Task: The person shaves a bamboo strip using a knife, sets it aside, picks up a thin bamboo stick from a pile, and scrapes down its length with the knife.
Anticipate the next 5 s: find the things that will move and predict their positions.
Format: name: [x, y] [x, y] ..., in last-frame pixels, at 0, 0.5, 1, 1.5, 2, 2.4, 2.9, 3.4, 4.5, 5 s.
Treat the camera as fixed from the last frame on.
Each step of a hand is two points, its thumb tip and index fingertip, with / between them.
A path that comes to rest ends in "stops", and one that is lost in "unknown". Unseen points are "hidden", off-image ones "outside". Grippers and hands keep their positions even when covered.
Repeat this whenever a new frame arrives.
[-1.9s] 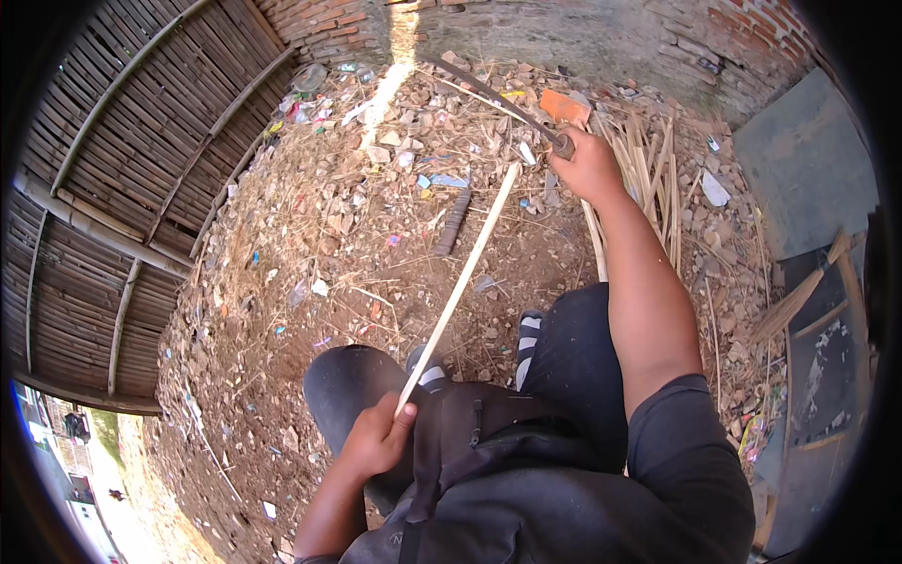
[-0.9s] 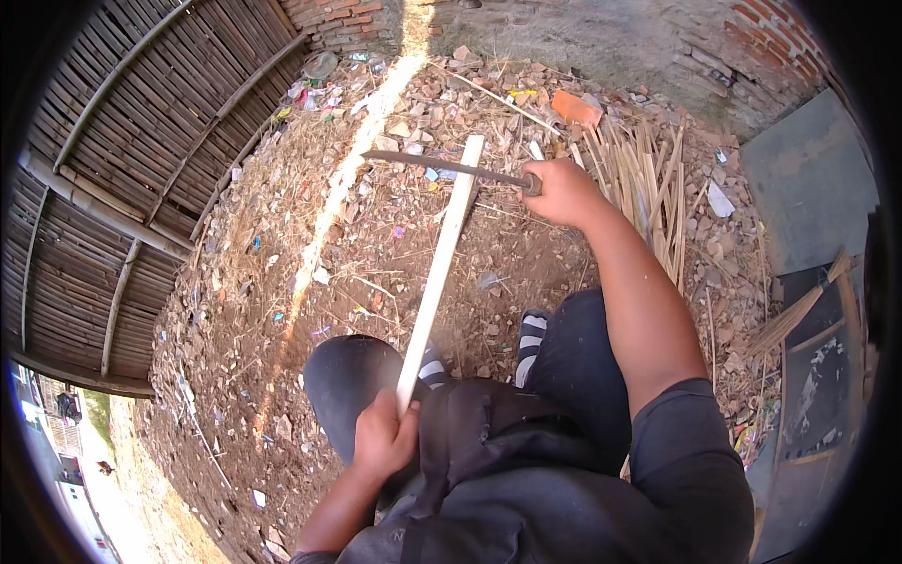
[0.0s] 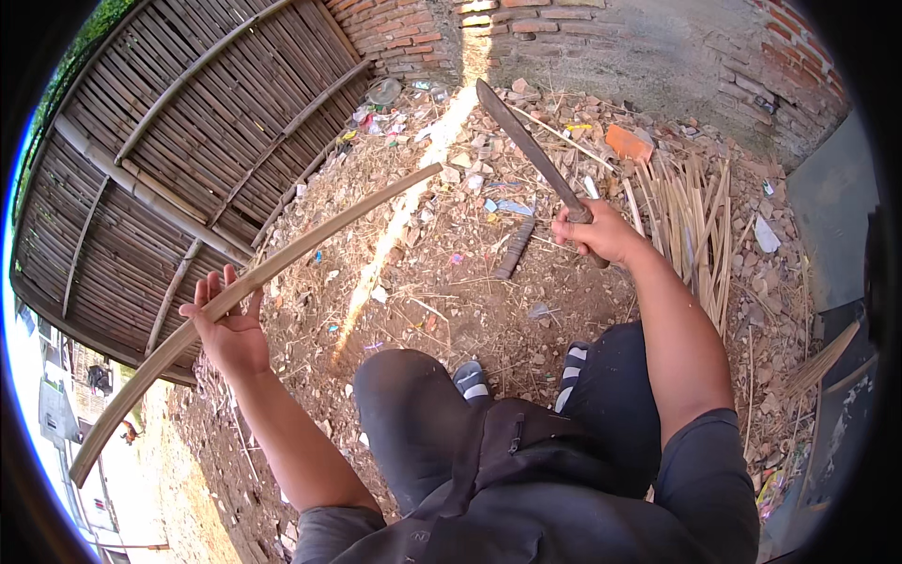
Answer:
machete knife: [538, 159] [538, 156] [585, 142] [613, 131] [505, 167] [427, 310] [441, 305] [449, 307] [444, 282] [439, 339]
wide pale bamboo strip: [251, 279] [397, 268] [486, 258] [503, 279] [469, 289] [464, 288] [467, 295] [485, 298] [466, 288] [468, 296]
left hand: [181, 311]/[203, 283] [310, 296]/[338, 271] [454, 416]/[439, 376] [369, 453]/[356, 444] [398, 463]/[399, 478] [402, 466]/[394, 477] [401, 461]/[390, 474] [403, 461]/[394, 477] [408, 464]/[397, 477] [410, 475]/[392, 476]
right hand: [551, 226]/[558, 230] [525, 219]/[515, 212] [555, 189]/[546, 185] [575, 176]/[563, 169] [545, 228]/[555, 209] [493, 316]/[495, 298] [511, 311]/[508, 298] [527, 295]/[521, 277] [519, 283]/[518, 269] [508, 336]/[508, 319]

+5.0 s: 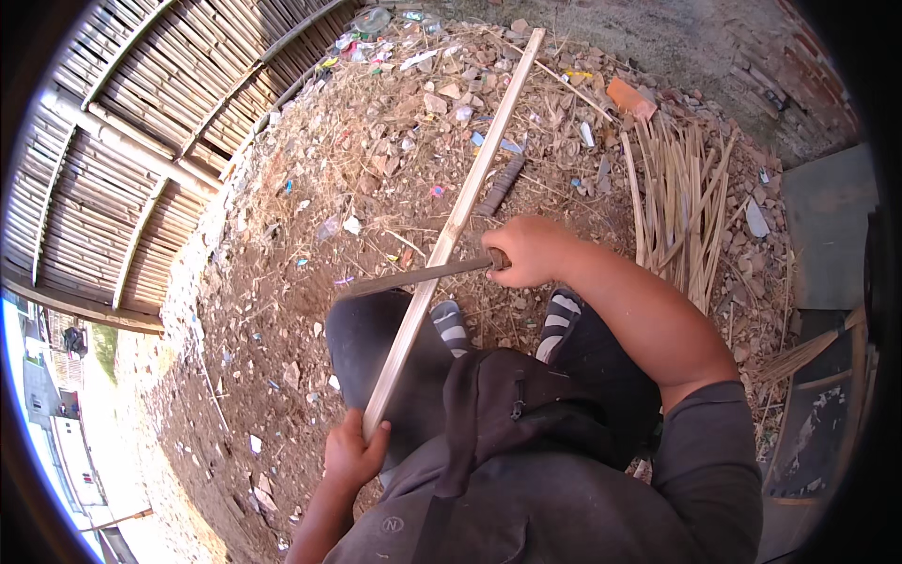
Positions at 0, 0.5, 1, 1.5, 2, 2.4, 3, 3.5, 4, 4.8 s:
machete knife: [423, 275] [414, 289] [458, 174] [449, 184] [471, 157] [466, 145] [554, 101] [589, 79] [681, 256] [654, 271]
wide pale bamboo strip: [452, 230] [458, 240] [449, 238] [454, 221] [461, 222] [431, 214] [300, 290] [335, 282] stops
left hand: [387, 427]/[368, 428] [382, 429]/[367, 427] [378, 432]/[367, 427] [378, 435]/[368, 425] [376, 434]/[365, 424] [370, 434]/[362, 427] [337, 430]/[323, 424] [364, 431]/[336, 425] [367, 426]/[361, 423] [355, 410]/[349, 406]
right hand: [501, 277]/[501, 257] [493, 264]/[494, 248] [512, 232]/[512, 215] [519, 225]/[522, 213] [531, 204]/[531, 186] [534, 193]/[538, 179] [568, 171]/[584, 161] [593, 155]/[610, 141] [671, 322]/[679, 318] [652, 323]/[664, 319]

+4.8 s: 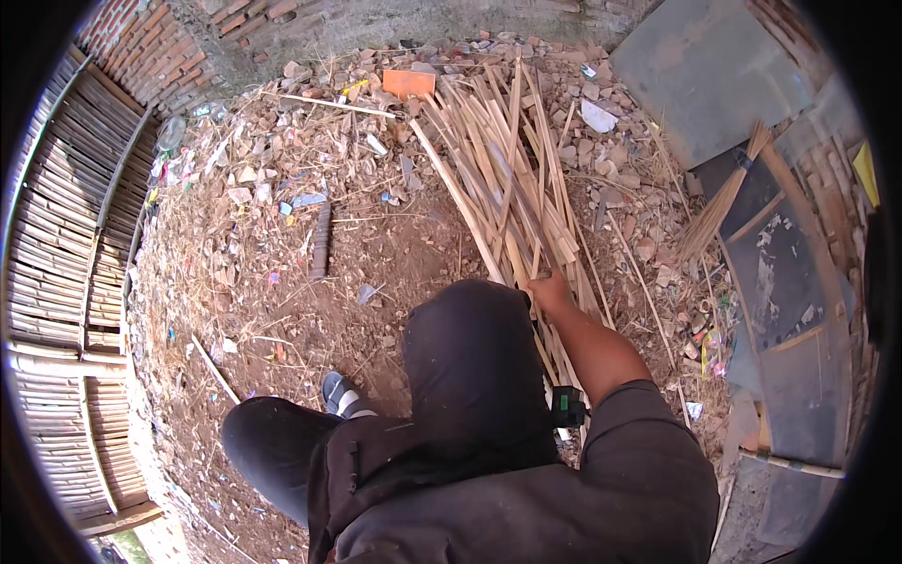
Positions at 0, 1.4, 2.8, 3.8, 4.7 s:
machete knife: [505, 233] [478, 147] [214, 306] [241, 278] [243, 354]
thin bamboo stick: hidden [238, 351] [222, 299] [254, 294] [248, 295]
left hand: [322, 501]/[319, 499] [195, 374]/[172, 348] [259, 417]/[259, 417] [263, 403]/[266, 403] [259, 407]/[266, 405]
right hand: [530, 282]/[542, 269] [530, 289]/[532, 259] [281, 311]/[284, 293] [307, 293]/[307, 274] [304, 320]/[294, 303]

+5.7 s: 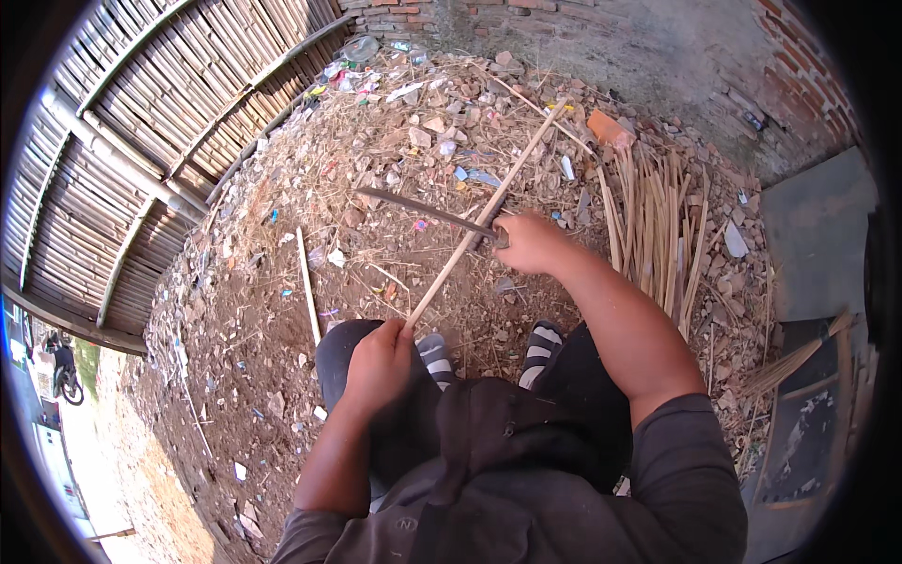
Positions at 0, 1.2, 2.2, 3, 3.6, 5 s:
machete knife: [434, 213] [458, 176] [539, 132] [426, 264] [419, 235] [419, 229]
thin bamboo stick: [471, 237] [466, 232] [481, 237] [458, 243] [450, 252] [446, 260]
left hand: [407, 329]/[405, 329] [404, 330]/[403, 330] [407, 352]/[404, 348] [431, 311]/[443, 321] [437, 312]/[436, 326] [444, 332]/[435, 320]
right hand: [498, 254]/[502, 241] [507, 239]/[512, 224] [526, 200]/[525, 195] [502, 268]/[505, 255] [493, 261]/[495, 244] [488, 263]/[488, 253]

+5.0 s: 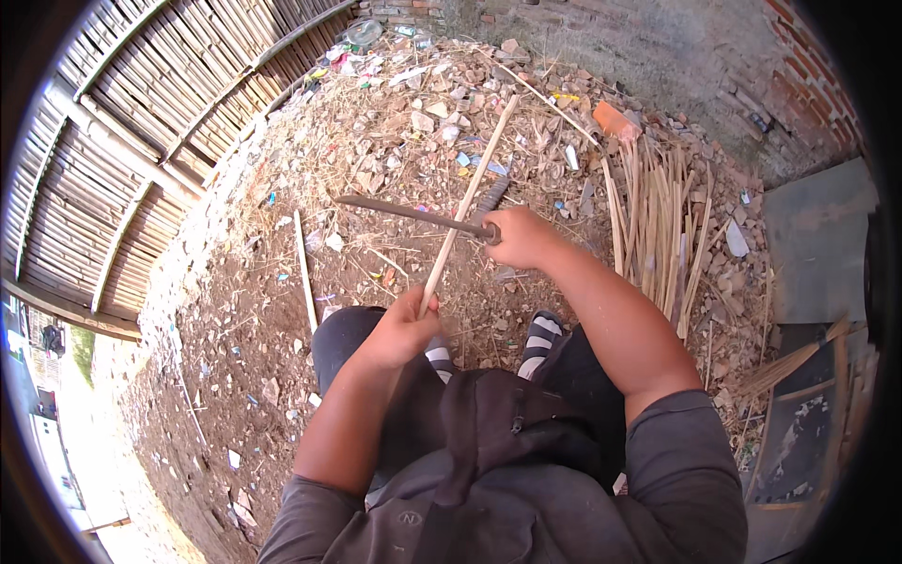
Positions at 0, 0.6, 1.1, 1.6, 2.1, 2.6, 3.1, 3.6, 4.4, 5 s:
machete knife: [419, 214] [445, 175] [415, 232] [406, 234] [464, 155] [417, 238] [451, 193] [423, 231] [418, 236] [420, 229]
thin bamboo stick: [447, 247] [456, 248] [458, 243] [453, 237] [462, 243] [461, 251] [463, 229] [450, 230] [450, 246] [452, 245]
left hand: [443, 321]/[434, 309] [449, 323]/[440, 313] [447, 324]/[438, 309] [450, 331]/[440, 310] [452, 335]/[443, 315] [450, 337]/[441, 316] [428, 292]/[442, 308] [424, 286]/[437, 304] [453, 309]/[433, 313] [453, 314]/[429, 309]
right hand: [489, 251]/[489, 241] [500, 238]/[504, 228] [495, 249]/[491, 234] [493, 244]/[491, 229] [512, 222]/[511, 210] [502, 243]/[500, 224] [526, 225]/[529, 211] [500, 255]/[503, 242] [501, 251]/[498, 232] [505, 250]/[499, 237]

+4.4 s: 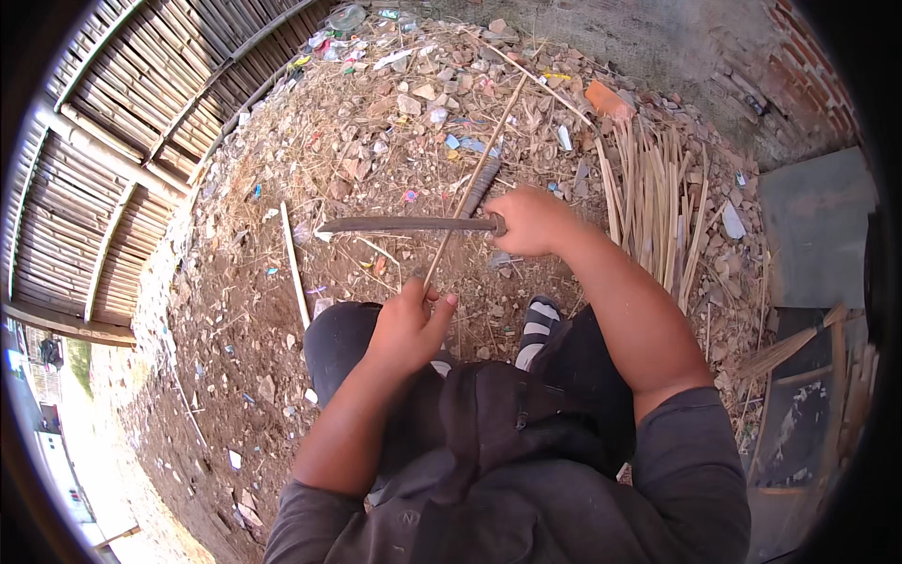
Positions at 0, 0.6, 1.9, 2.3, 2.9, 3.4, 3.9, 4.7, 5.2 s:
machete knife: [413, 223] [415, 214] [413, 223] [425, 208] [438, 163] [424, 167] [406, 218] [447, 161] [440, 191]
thin bamboo stick: [448, 233] [450, 232] [459, 236] [460, 226] [448, 225] [445, 227] [438, 231] [460, 219] [473, 226]
left hand: [452, 301]/[431, 304] [453, 305]/[427, 300] [452, 300]/[436, 308] [437, 287]/[443, 304] [447, 309]/[432, 306] [448, 323]/[429, 307] [441, 326]/[427, 307] [450, 330]/[435, 310] [437, 359]/[422, 338]
right hand: [501, 237]/[498, 216] [505, 235]/[499, 221] [503, 242]/[497, 225] [511, 235]/[516, 214] [513, 214]/[520, 200] [508, 218]/[506, 200] [507, 221]/[511, 207] [535, 199]/[535, 183] [544, 194]/[547, 179]

